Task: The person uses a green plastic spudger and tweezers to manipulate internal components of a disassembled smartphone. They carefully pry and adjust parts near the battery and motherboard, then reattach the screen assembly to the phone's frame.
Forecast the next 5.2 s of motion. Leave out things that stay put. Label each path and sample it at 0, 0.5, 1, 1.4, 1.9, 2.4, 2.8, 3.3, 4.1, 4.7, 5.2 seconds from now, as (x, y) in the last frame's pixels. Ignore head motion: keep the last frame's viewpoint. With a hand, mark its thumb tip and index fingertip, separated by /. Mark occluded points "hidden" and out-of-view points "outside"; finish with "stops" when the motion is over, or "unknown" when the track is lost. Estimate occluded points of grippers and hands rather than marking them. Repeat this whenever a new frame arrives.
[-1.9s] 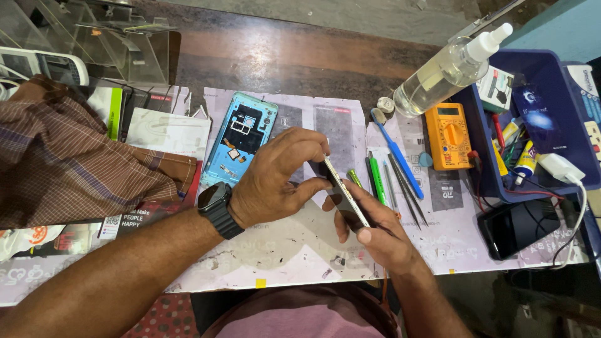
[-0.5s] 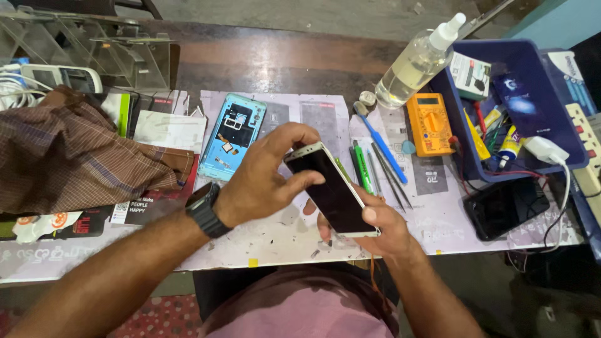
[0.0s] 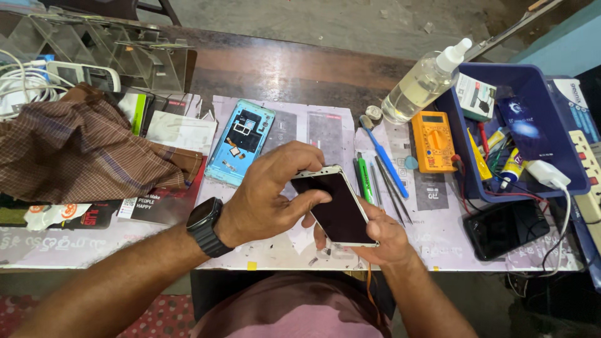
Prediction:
left hand: (328, 199)/(316, 168) (324, 203)/(314, 177) (333, 198)/(321, 171) (332, 195)/(326, 167) (336, 190)/(330, 162) (341, 188)/(336, 163) (341, 191)/(341, 169) (337, 176)/(344, 156) (329, 179)/(325, 163) (326, 166)/(326, 159) (324, 161)/(321, 154)
right hand: (377, 228)/(317, 195) (371, 228)/(316, 203) (371, 229)/(326, 197) (370, 229)/(329, 196) (369, 220)/(334, 188) (367, 220)/(333, 189) (367, 223)/(329, 197) (370, 223)/(323, 198) (370, 222)/(323, 197) (358, 222)/(318, 198) (358, 218)/(318, 192)

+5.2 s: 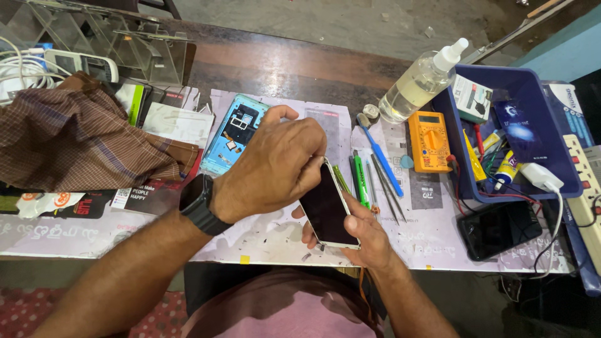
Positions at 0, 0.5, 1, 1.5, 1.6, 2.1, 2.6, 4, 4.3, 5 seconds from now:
left hand: (318, 160)/(315, 153) (320, 152)/(313, 155) (312, 82)/(313, 68) (323, 178)/(318, 160) (322, 177)/(316, 161) (322, 176)/(317, 162) (321, 179)/(315, 163) (347, 225)/(306, 187) (346, 225)/(305, 191) (341, 208)/(318, 167)
right hand: (352, 220)/(312, 192) (358, 216)/(309, 192) (362, 216)/(311, 190) (372, 220)/(319, 190) (370, 220)/(319, 191) (366, 224)/(319, 196) (359, 224)/(323, 191) (359, 247)/(328, 198) (358, 248)/(331, 198) (363, 232)/(332, 189)

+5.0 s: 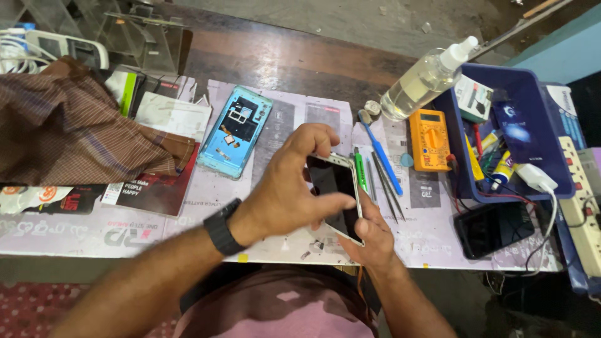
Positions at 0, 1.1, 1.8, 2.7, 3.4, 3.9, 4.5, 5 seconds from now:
white-framed smartphone with black screen: (336, 197) (317, 185) (316, 194) (309, 193) (308, 196) (319, 184) (307, 162) (312, 157)
green utility knife: (361, 175) (361, 175) (363, 161) (403, 211) (379, 125) (432, 98) (362, 32) (357, 45)
left hand: (344, 201)/(322, 159) (315, 164)/(320, 146) (313, 174)/(317, 156) (306, 162)/(309, 142) (308, 178)/(315, 164) (320, 167)/(326, 153) (311, 158)/(318, 145) (314, 156)/(320, 144)
right hand: (364, 226)/(332, 181) (392, 200)/(395, 189) (366, 185)/(376, 187) (417, 209)/(420, 183) (384, 173)/(378, 155) (438, 176)/(424, 153) (388, 164)/(393, 144) (384, 162)/(391, 145)

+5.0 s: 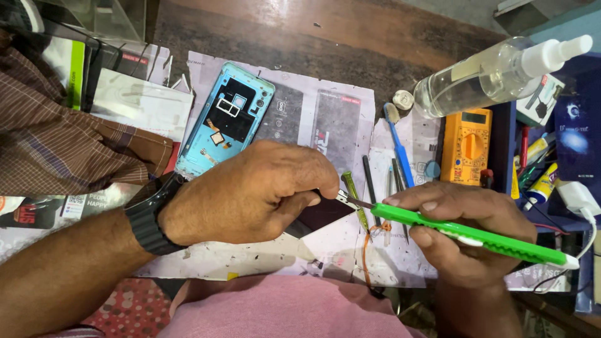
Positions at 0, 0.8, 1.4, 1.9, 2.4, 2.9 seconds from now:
green utility knife: (465, 233) (458, 229) (460, 228) (466, 238) (460, 225) (453, 211)
left hand: (321, 201)/(331, 193) (320, 202)/(329, 194) (317, 197)/(332, 187) (318, 200)/(330, 192) (324, 201)/(329, 142) (332, 225)/(325, 136)
right hand: (416, 224)/(432, 203) (405, 216)/(417, 198) (409, 217)/(418, 206) (408, 224)/(422, 212) (406, 216)/(414, 201) (403, 206)/(413, 193)

